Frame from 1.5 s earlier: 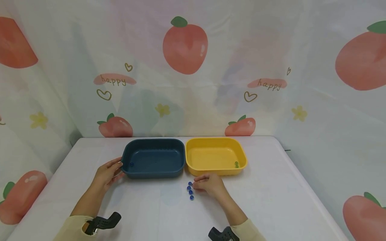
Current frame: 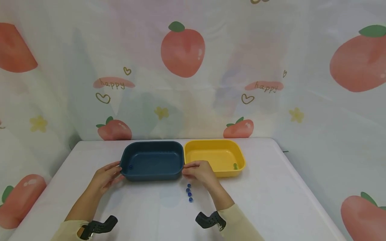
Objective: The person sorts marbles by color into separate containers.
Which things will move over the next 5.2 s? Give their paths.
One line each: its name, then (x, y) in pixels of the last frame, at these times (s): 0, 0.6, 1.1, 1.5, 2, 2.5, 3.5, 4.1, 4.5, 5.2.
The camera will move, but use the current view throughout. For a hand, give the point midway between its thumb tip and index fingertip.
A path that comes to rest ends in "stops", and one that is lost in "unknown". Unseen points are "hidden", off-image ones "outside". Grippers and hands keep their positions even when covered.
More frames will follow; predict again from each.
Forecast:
blue glass marble: (183, 174) (179, 170) (158, 166) (141, 162) stops
right hand: (191, 168) (186, 163) (185, 164) (185, 167) (186, 171) (192, 177) (200, 193) (198, 197) stops

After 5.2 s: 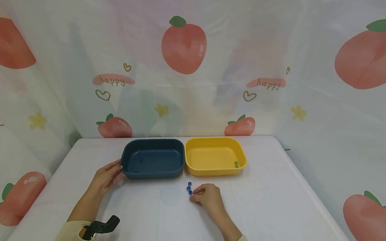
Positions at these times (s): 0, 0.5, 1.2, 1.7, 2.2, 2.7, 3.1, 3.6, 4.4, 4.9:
blue glass marble: (191, 198) (192, 197) (194, 196) (191, 190) (190, 179) (188, 168) (183, 165) (179, 165) hidden hidden
right hand: (198, 196) (200, 195) (201, 193) (200, 186) (198, 175) (195, 166) (191, 160) (186, 160) (187, 162) (191, 167)

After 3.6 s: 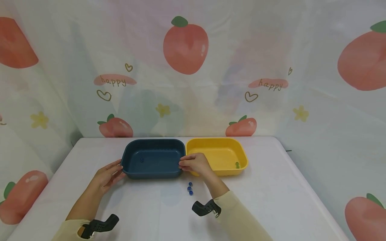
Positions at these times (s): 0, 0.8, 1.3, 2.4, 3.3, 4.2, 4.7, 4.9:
blue glass marble: (180, 166) hidden hidden (134, 172) hidden hidden hidden hidden
right hand: (187, 160) (188, 162) (192, 168) (200, 185) (199, 190) stops

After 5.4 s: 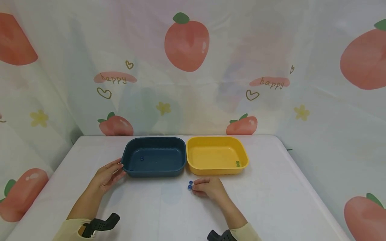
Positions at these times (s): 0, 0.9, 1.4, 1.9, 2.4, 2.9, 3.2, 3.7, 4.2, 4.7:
blue glass marble: (192, 189) (186, 172) (182, 169) (178, 168) hidden hidden hidden hidden hidden hidden
right hand: (199, 185) (194, 168) (189, 162) (186, 161) (188, 165) (194, 171) (198, 175) (201, 182) (200, 185) (198, 186)

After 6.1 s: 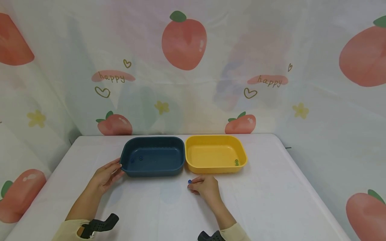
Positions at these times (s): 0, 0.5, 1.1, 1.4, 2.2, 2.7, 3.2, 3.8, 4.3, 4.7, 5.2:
blue glass marble: (189, 187) (189, 188) (189, 188) (190, 188) (189, 185) (186, 179) (184, 173) (181, 167) hidden hidden hidden
right hand: (197, 184) (197, 185) (197, 185) (198, 186) (196, 182) (194, 176) (191, 166) (188, 160) (189, 161) (191, 167) (197, 176)

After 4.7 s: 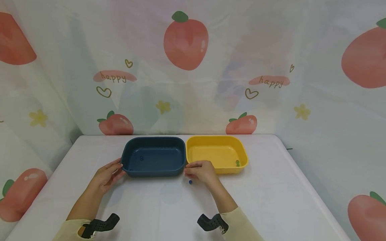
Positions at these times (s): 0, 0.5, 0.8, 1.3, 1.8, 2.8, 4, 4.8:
blue glass marble: (191, 182) (191, 182) (191, 182) (191, 182) (190, 183) (190, 183) (187, 180) (187, 168)
right hand: (192, 168) (198, 176) (200, 178) (199, 178) (198, 178) (197, 180) (194, 176) (194, 162)

